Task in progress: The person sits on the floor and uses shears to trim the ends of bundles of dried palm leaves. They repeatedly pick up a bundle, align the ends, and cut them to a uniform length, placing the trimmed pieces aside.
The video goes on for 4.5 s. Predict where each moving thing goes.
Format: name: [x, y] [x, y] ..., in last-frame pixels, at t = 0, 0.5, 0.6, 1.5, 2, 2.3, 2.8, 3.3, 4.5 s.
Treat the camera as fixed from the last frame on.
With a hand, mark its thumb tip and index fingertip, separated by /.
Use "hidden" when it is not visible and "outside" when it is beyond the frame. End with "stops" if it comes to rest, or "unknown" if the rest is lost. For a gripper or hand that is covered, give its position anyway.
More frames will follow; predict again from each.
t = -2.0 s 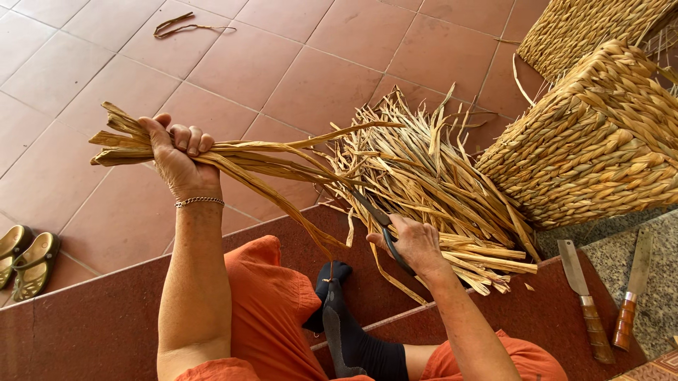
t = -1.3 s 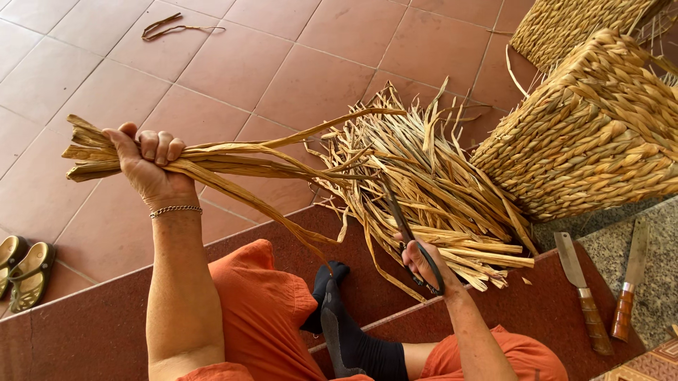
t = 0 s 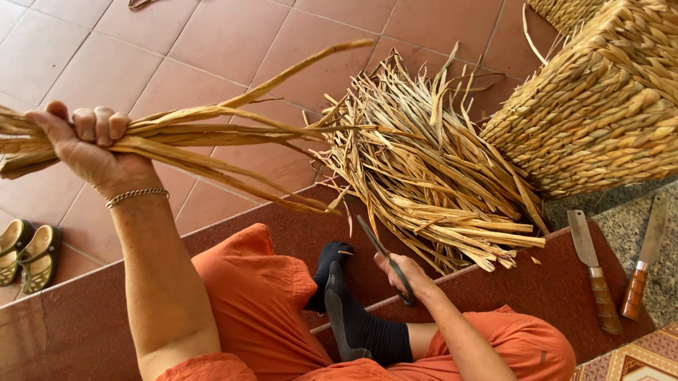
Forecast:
black-handled shears: [388, 259] [355, 235] [352, 227] [433, 236] [398, 283] [412, 270] [480, 253] [477, 264] [483, 298]
bundle of long dried leaves: [159, 132] [131, 155] [119, 168] [165, 162] [217, 189] [236, 190] [261, 154] [358, 174] outside
left hand: [26, 124]/[58, 113] outside/[4, 144] outside [53, 128]/[92, 142] [163, 195]/[204, 195] [192, 196]/[230, 199] [288, 151]/[290, 139] [380, 175]/[379, 174] [571, 303]/[549, 320]
right hand: [377, 254]/[386, 273] [365, 214]/[341, 239] [361, 206]/[339, 232] [423, 236]/[413, 236] [411, 285]/[375, 258] [420, 267]/[384, 253] [453, 255]/[475, 250] [465, 278]/[472, 268] outside

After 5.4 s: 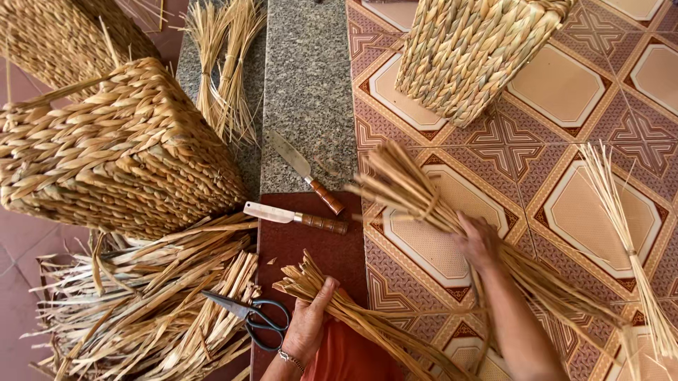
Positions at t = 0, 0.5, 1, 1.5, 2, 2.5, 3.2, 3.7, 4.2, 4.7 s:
black-handled shears: [250, 314] [250, 314] [250, 314] [250, 314] [251, 288] [269, 235] [242, 252] stops
bundle of long dried leaves: [360, 320] [422, 335] [472, 291] hidden hidden hidden hidden hidden hidden hidden
tied bundle of dried leaves: [477, 238] [328, 272] stops
handful of dried leaf strips: hidden hidden hidden hidden [227, 301] [237, 289] [219, 283] [210, 278] [207, 287] [222, 285]
left hand: [328, 281]/[333, 284] [383, 295]/[387, 297] [360, 314]/[357, 292] [192, 329]/[196, 320] [227, 313]/[220, 302] [253, 307]/[226, 287] [233, 294]/[220, 282] [220, 295]/[223, 286] [219, 295]/[221, 290] [234, 301]/[237, 293]
right hand: [448, 232]/[456, 207] [440, 311]/[444, 273] [418, 265]/[421, 243] [356, 262]/[355, 253] [288, 291]/[280, 276] [295, 249]/[302, 236] [251, 272]/[255, 250] [233, 270]/[235, 265] [230, 253]/[241, 217] [227, 281]/[227, 275]

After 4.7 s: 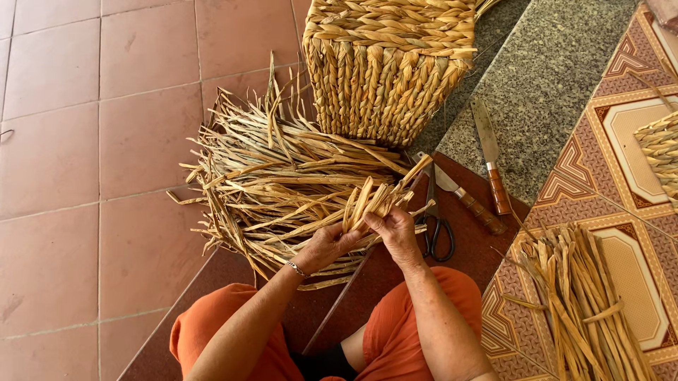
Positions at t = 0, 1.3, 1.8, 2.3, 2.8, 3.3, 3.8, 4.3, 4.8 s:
black-handled shears: [433, 215] [455, 199] [363, 223] [369, 225] [363, 238] [366, 235] [368, 232] [359, 237] [368, 234]
handful of dried leaf strips: [357, 217] [324, 194] [319, 196] [327, 201] [328, 199] [336, 205] [335, 204] [338, 206] [343, 209]
left hand: [359, 237]/[360, 231] [339, 198]/[338, 201] [337, 200]/[335, 208] [341, 207]/[339, 221] [334, 197]/[340, 198] [344, 207]/[353, 213] [343, 206]/[352, 214] [346, 209]/[344, 202] [351, 216]/[348, 209]
right hand: [368, 218]/[368, 213] [441, 212]/[452, 186] [370, 224]/[358, 209] [368, 229]/[361, 232] [373, 243]/[353, 232] [372, 239]/[362, 221] [367, 237]/[365, 230] [362, 246]/[359, 223] [366, 236]/[364, 236]

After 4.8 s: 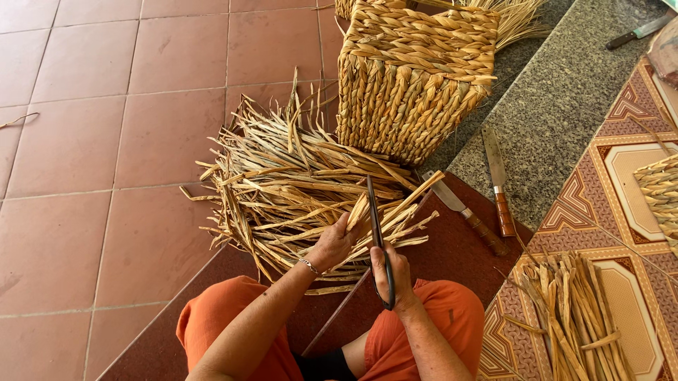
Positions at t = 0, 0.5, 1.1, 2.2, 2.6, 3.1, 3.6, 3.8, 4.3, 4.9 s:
black-handled shears: [379, 243] [403, 227] [458, 231] [474, 244] [451, 235] [402, 233] [407, 234] [407, 237] stops
handful of dried leaf strips: [353, 220] [365, 230] [327, 211] [376, 231] [377, 226] [359, 207] [367, 213] [373, 214] [366, 217] [366, 218]
left hand: [360, 228]/[358, 221] [373, 255]/[365, 223] [340, 221]/[338, 218] [384, 237]/[376, 229] [390, 231]/[383, 226] [374, 209]/[374, 208] [383, 217]/[383, 225] stops
right hand: [375, 247]/[372, 249] [377, 238]/[389, 223] [426, 233]/[443, 222] [453, 237]/[462, 232] [429, 235]/[435, 227] [399, 239]/[391, 227] [404, 239]/[399, 233] [406, 237]/[397, 242] [414, 239]/[395, 232] [410, 242]/[399, 250]

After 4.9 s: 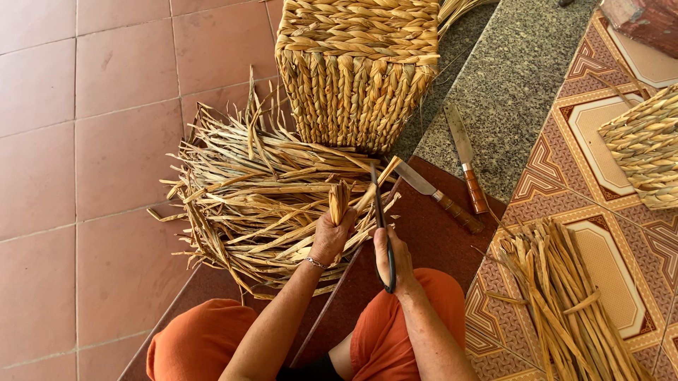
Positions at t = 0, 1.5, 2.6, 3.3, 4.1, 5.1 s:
black-handled shears: [381, 228] [380, 225] [393, 223] [419, 220] [386, 211] [389, 212]
handful of dried leaf strips: [338, 211] [343, 205] [333, 213] [351, 219] [333, 219] [333, 227]
left hand: [355, 210]/[357, 216] [361, 206]/[361, 212] [349, 205]/[351, 207] [363, 226]/[353, 215] [353, 219]/[352, 215] [352, 236]/[352, 228]
right hand: [383, 229]/[375, 238] [380, 230]/[375, 224] [401, 226]/[377, 227] [433, 219]/[403, 214] [362, 227]/[373, 208] [365, 227]/[373, 208]

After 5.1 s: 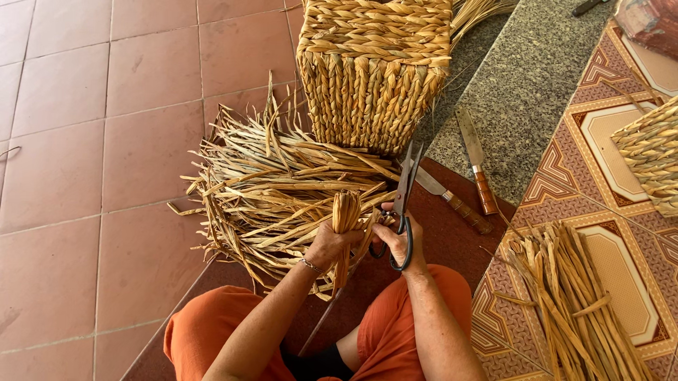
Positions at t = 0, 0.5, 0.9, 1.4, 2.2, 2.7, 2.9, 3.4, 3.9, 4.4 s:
black-handled shears: [399, 212] [400, 212] [397, 212] [409, 207] [367, 231] [366, 232] [366, 233] [380, 227] [363, 236] [364, 237]
handful of dried leaf strips: [344, 224] [350, 227] [355, 229] [351, 229] [326, 218] stops
left hand: [363, 234]/[363, 227] [368, 235]/[366, 229] [373, 238]/[370, 226] [366, 237]/[366, 232] [346, 214]/[346, 212] [344, 210]/[345, 206] [344, 212]/[342, 210] [339, 209]/[342, 209] [337, 207]/[340, 200] [341, 211]/[340, 213]
right hand: [376, 225]/[384, 207] [378, 227]/[385, 209] [372, 228]/[384, 210] [386, 221]/[392, 205] [367, 238]/[362, 225] [366, 239]/[360, 225] [366, 240]/[357, 224] [379, 233]/[366, 229] [358, 245]/[359, 226] [363, 241]/[356, 239]

